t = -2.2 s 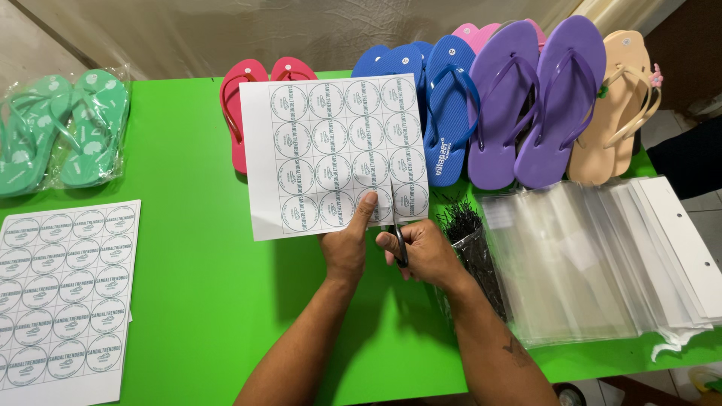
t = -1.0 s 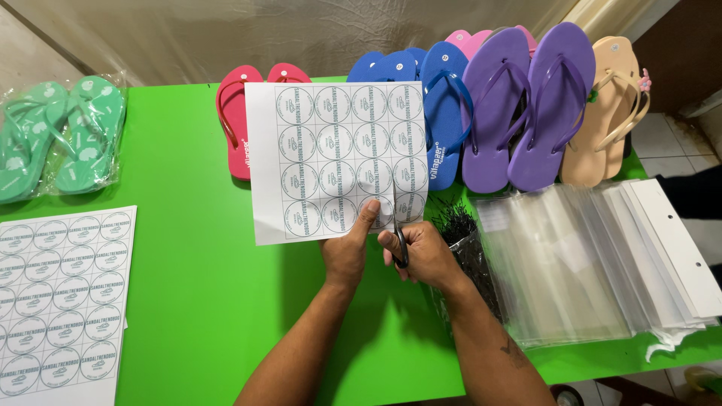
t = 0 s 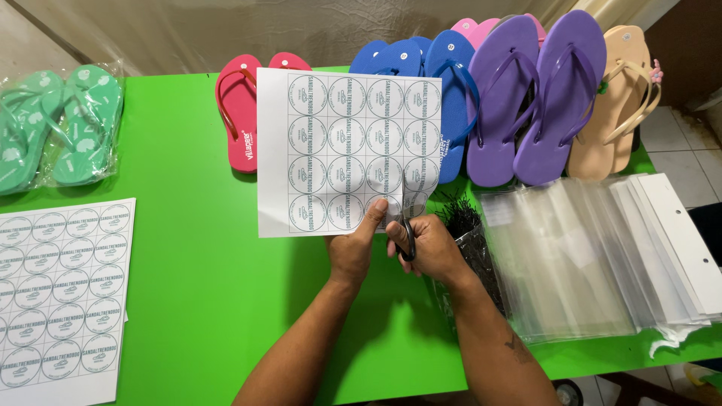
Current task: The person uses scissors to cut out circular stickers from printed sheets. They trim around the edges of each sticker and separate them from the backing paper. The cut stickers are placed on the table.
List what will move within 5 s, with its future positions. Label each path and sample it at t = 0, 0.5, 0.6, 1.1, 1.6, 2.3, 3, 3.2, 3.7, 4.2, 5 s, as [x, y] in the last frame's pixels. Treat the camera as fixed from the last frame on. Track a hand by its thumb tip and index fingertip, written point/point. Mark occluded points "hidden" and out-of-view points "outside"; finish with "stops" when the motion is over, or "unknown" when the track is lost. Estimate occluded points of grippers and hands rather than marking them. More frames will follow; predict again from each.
printed sticker sheet: [345, 153] [345, 152] [345, 152] [345, 157] [339, 172] [334, 174] [332, 173] [339, 176] [340, 177] stops
left hand: [381, 203]/[374, 195] [380, 204]/[371, 193] [381, 203]/[372, 193] [371, 202]/[359, 190] [369, 225]/[365, 214] [368, 226]/[365, 216] [367, 227]/[364, 215] [370, 230]/[369, 221] [372, 233]/[368, 221] stops

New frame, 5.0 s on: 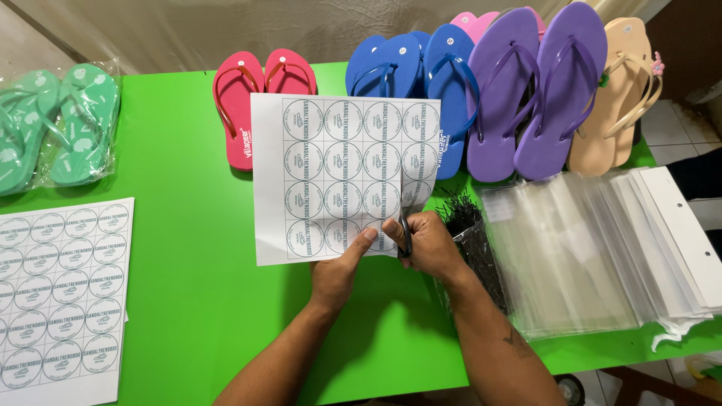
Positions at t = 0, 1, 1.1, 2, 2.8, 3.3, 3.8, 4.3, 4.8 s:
printed sticker sheet: [341, 177] [343, 185] [342, 185] [342, 185] [346, 189] [347, 189] [352, 192] [352, 192] [361, 173]
black-handled scissors: [402, 219] [403, 218] [403, 217] [403, 217] [408, 216] [408, 214] [413, 211] [413, 211] [424, 210]
left hand: [372, 234]/[370, 222] [372, 241]/[369, 230] [371, 241]/[370, 230] [372, 241]/[370, 229] [375, 247]/[373, 236] [375, 247]/[374, 237] [379, 251]/[376, 238] [381, 252]/[379, 238] [239, 241]/[282, 199]
right hand: [385, 225]/[407, 254] [390, 222]/[408, 253] [388, 222]/[408, 253] [387, 223]/[405, 253] [392, 220]/[412, 251] [391, 220]/[410, 252] [398, 215]/[410, 247] [398, 216]/[412, 248] [404, 220]/[410, 238]

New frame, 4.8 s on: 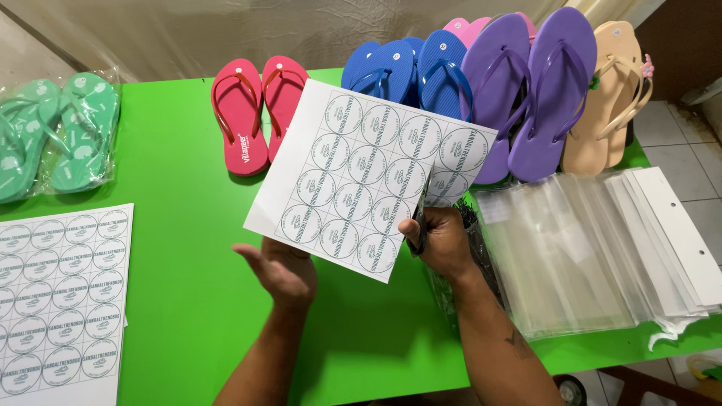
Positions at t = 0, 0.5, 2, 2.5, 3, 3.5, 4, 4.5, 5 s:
printed sticker sheet: [359, 177] [326, 221] [328, 221] [330, 224] stops
black-handled scissors: [421, 213] [394, 233] [394, 228] stops
left hand: [239, 247]/[281, 205] [198, 214]/[274, 189] [300, 239]/[297, 225] [303, 242]/[299, 227] stops
right hand: [402, 223]/[409, 241] [380, 254]/[400, 259] [376, 239]/[394, 258] [378, 239]/[392, 253] [378, 238]/[394, 256] [377, 236]/[393, 256] [379, 234]/[395, 254] stops

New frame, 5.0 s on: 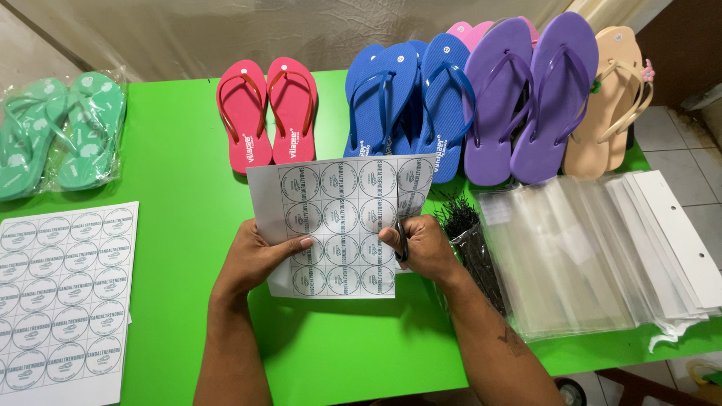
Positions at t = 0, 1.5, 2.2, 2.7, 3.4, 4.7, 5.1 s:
printed sticker sheet: [333, 228] [336, 231] [339, 238] [336, 240] [219, 254] [199, 270] [199, 270]
black-handled scissors: [399, 224] [403, 221] [406, 220] [405, 222] [445, 195] [417, 208] [440, 201]
strip of four stickers: hidden hidden [419, 204] [403, 264] [403, 264] [380, 251] [338, 214]
left hand: [308, 244]/[306, 228] [310, 247]/[310, 233] [313, 251]/[313, 238] [312, 248]/[310, 233] [209, 254]/[183, 231] [393, 273]/[361, 232] [365, 221]/[362, 215]
right hand: [384, 235]/[403, 257] [385, 231]/[405, 255] [389, 227]/[403, 251] [387, 227]/[403, 252] [438, 200]/[406, 214] [390, 214]/[409, 194] [409, 197]/[409, 188]

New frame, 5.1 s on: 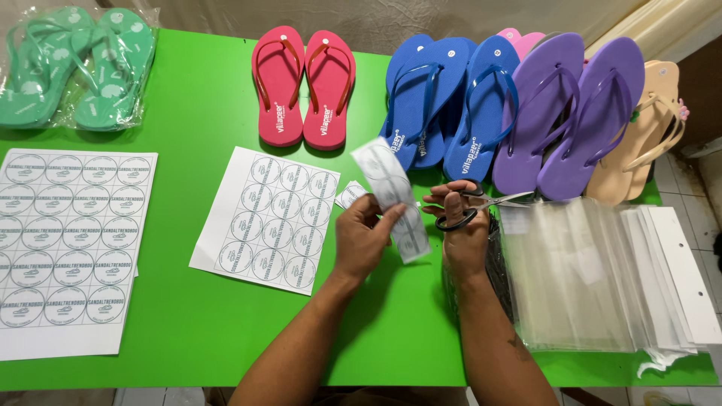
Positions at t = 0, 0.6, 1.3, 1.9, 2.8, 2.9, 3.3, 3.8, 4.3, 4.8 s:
black-handled scissors: [479, 205] [446, 210] [438, 212] [436, 214] [456, 212] [456, 212] [461, 210] [397, 235] stops
strip of four stickers: [391, 200] [366, 183] [354, 184] [349, 195] [366, 197] [366, 197] [356, 187] [361, 188] [369, 192] [371, 194]
left hand: [401, 212]/[397, 206] [352, 183]/[357, 204] [323, 176]/[316, 211] [369, 190]/[367, 188] [387, 199]/[383, 210] [385, 198]/[382, 209] [372, 188]/[370, 195] [377, 192]/[379, 188] [383, 197]/[388, 197] [385, 200]/[390, 198]
right hand: [450, 196]/[449, 188] [414, 208]/[435, 197] [408, 210]/[428, 198] [403, 216]/[425, 204] [424, 210]/[446, 194] [425, 210]/[446, 194] [440, 211]/[428, 202] [394, 251]/[384, 262] [393, 247]/[391, 260] [394, 248]/[391, 262]

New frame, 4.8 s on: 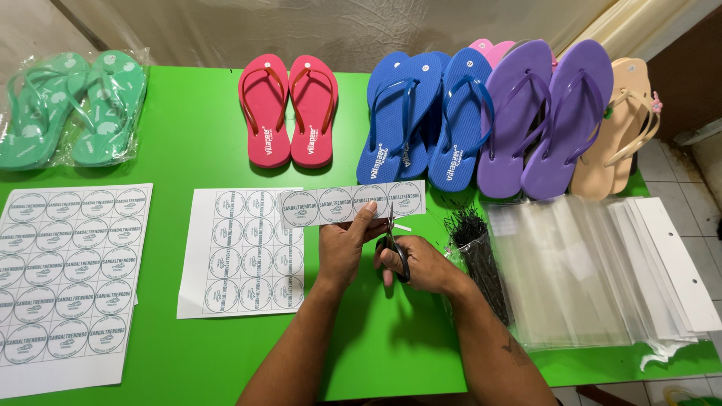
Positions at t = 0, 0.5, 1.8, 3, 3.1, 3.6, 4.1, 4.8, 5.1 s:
black-handled scissors: [390, 240] [407, 218] [446, 209] [389, 240] stops
strip of four stickers: [353, 203] [320, 194] [348, 199] [329, 202] stops
left hand: [370, 206]/[375, 204] [337, 194]/[345, 189] [368, 204]/[370, 202] [370, 206]/[374, 204] [371, 206]/[375, 204] [372, 206]/[376, 205] [372, 207]/[375, 205] [368, 204]/[371, 203] [368, 204]/[369, 201]
right hand: [382, 253]/[381, 267] [397, 224]/[383, 233] [415, 210]/[432, 195] [381, 252]/[377, 266] [380, 251]/[381, 269] [382, 249]/[382, 270] [381, 249]/[382, 271] [377, 247]/[384, 273] [376, 247]/[385, 272]

